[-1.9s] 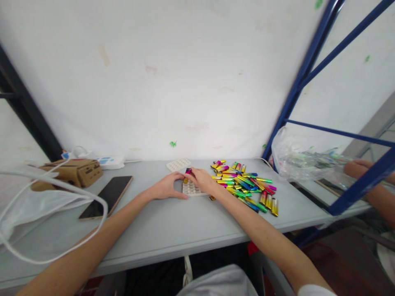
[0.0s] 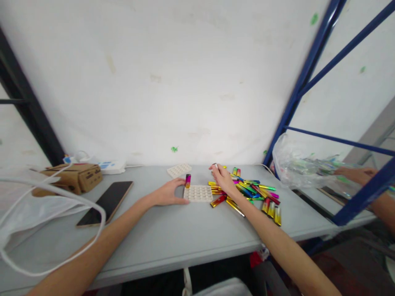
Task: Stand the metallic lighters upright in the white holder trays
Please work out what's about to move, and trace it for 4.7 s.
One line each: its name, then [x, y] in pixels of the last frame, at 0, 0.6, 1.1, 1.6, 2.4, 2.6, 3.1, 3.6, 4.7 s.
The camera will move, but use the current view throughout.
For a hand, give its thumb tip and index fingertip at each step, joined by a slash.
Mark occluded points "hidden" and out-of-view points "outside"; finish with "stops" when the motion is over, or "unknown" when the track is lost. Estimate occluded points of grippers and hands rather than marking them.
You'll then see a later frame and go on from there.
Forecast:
silver and gold lighter: [231, 173] [211, 177] [199, 183] [189, 184] stops
red and gold lighter: hidden hidden hidden hidden hidden [236, 170] [238, 163] [217, 171] [197, 186]

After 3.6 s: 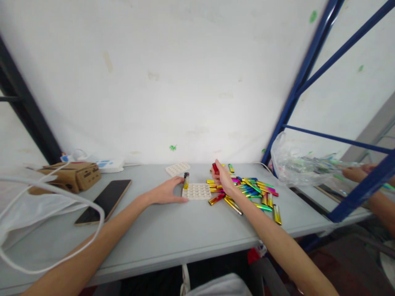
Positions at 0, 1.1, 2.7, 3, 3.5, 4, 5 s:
red and gold lighter: [215, 169] [196, 184] [186, 184] stops
green and gold lighter: [231, 168] [231, 168] [231, 169] [234, 167] [226, 160] [211, 175] [188, 188]
right hand: [212, 161]/[215, 173] [193, 178]/[195, 182] [232, 171]/[231, 171] [236, 170]/[234, 168] [220, 158]/[220, 161] [208, 165]/[212, 180] [188, 184]/[188, 184]

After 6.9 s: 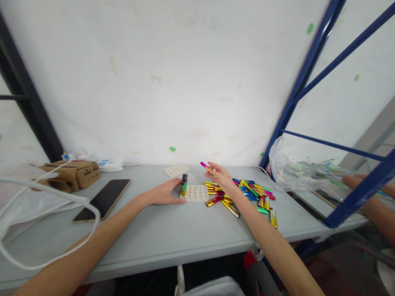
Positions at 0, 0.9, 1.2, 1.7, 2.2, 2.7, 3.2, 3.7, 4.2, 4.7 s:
magenta and gold lighter: [206, 168] [208, 174] [209, 175] [197, 179] [185, 192] stops
magenta and gold lighter: hidden hidden hidden hidden hidden hidden [219, 172] [212, 169] [213, 174] [199, 177]
right hand: [207, 170]/[207, 163] [203, 165]/[206, 178] [208, 164]/[210, 180] [193, 179]/[195, 181] [185, 189]/[188, 194] [190, 185]/[193, 187] [217, 176]/[217, 171] [208, 166]/[209, 172] [211, 164]/[215, 179] [195, 178]/[195, 177]

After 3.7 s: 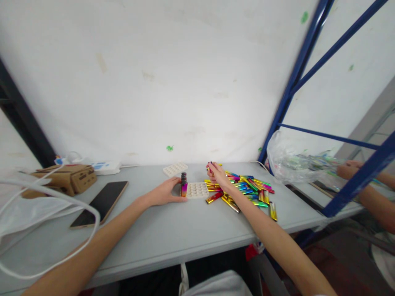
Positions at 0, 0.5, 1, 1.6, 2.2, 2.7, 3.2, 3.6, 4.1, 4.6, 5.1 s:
magenta and gold lighter: [210, 167] [212, 172] [198, 176] [190, 180] stops
blue and gold lighter: hidden hidden hidden hidden hidden [220, 173] [213, 170] [206, 174] [206, 176] [208, 174] [203, 176]
right hand: [207, 163]/[208, 170] [210, 162]/[214, 176] [194, 176]/[194, 176] [186, 185]/[192, 183] [216, 173]/[210, 171] [219, 174]/[218, 173] [216, 170]/[214, 170] [207, 167]/[208, 172] [205, 167]/[206, 171] [205, 166]/[209, 179] [200, 167]/[197, 176]

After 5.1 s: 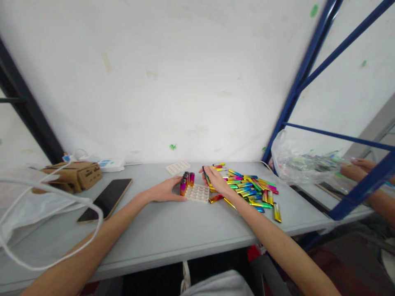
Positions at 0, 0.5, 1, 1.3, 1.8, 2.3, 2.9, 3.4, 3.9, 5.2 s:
blue and gold lighter: [206, 175] [193, 182] [190, 181] [191, 181] [191, 181] [191, 181] [191, 181] [191, 181] [191, 181] hidden
silver and gold lighter: hidden hidden hidden [214, 168] [218, 170] [217, 157] [208, 172] [204, 173] [197, 183] [191, 184]
right hand: [203, 166]/[200, 175] [191, 177]/[198, 182] [187, 183]/[194, 184] [214, 163]/[213, 166] [215, 168]/[215, 170] [214, 159]/[214, 158] [206, 165]/[209, 176] [204, 163]/[198, 171] [192, 178]/[197, 180] [225, 172]/[220, 170]

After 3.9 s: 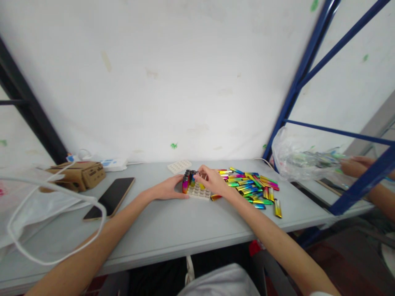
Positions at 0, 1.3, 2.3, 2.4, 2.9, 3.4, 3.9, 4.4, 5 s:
red and gold lighter: hidden [224, 168] [203, 163] [202, 164] [206, 163] [213, 166] [207, 173] [193, 183] [191, 185]
right hand: [194, 176]/[198, 177] [226, 170]/[221, 168] [203, 166]/[201, 164] [202, 165]/[200, 166] [204, 159]/[204, 160] [210, 158]/[213, 170] [203, 164]/[200, 170] [191, 182]/[196, 183] [202, 172]/[206, 178]

